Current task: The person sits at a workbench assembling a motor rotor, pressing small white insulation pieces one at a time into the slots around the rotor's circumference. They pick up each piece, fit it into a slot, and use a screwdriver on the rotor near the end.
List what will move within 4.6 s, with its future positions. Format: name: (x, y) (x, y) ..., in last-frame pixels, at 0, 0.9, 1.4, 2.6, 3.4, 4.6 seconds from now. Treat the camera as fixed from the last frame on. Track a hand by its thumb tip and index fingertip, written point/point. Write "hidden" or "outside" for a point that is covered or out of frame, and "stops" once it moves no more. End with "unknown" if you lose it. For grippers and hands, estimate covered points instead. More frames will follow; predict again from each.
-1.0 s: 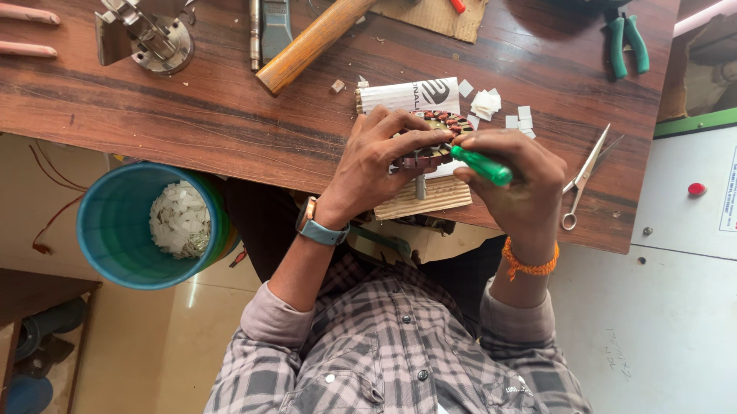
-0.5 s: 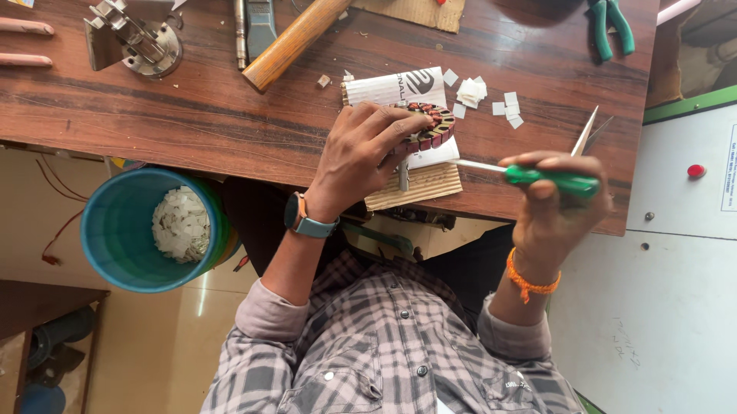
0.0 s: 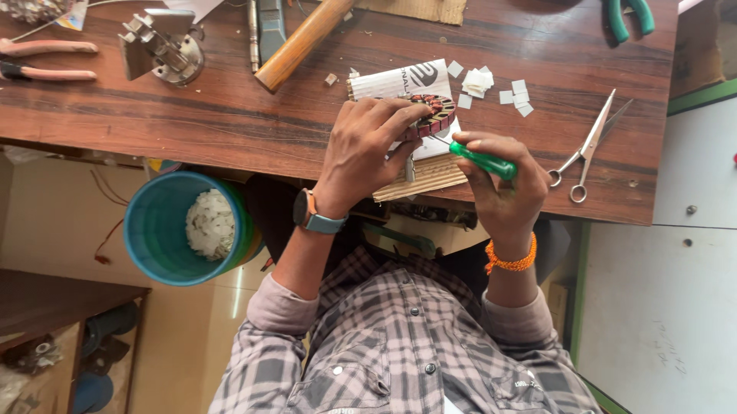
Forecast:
round motor rotor with copper windings and shaft: (421, 118) (402, 113) (409, 110) (408, 107) (416, 115) (403, 80)
green-handled screwdriver: (470, 154) (471, 170) (462, 153) (566, 34) stops
small white insulation piece: (506, 98) (506, 98) (506, 98) (506, 98) (506, 98) (498, 144)
left hand: (417, 143)/(426, 107) (395, 130)/(401, 102) (406, 132)/(413, 104) (394, 128)/(399, 107) (398, 126)/(404, 107) (403, 87)/(405, 48)
right hand: (456, 157)/(474, 142) (448, 164)/(457, 156) (438, 150)/(444, 137) (445, 120)/(450, 84) (409, 131)/(407, 91) (492, 160)/(498, 143)

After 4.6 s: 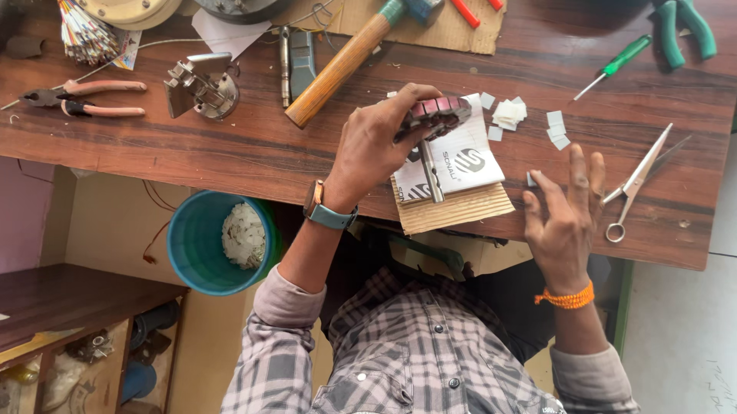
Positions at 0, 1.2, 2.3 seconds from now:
round motor rotor with copper windings and shaft: (432, 118) (420, 159) (416, 156)
left hand: (432, 127)/(435, 92) (412, 204)/(386, 139) (499, 333)/(504, 321)
right hand: (525, 194)/(533, 176) (504, 28)/(502, 10) outside

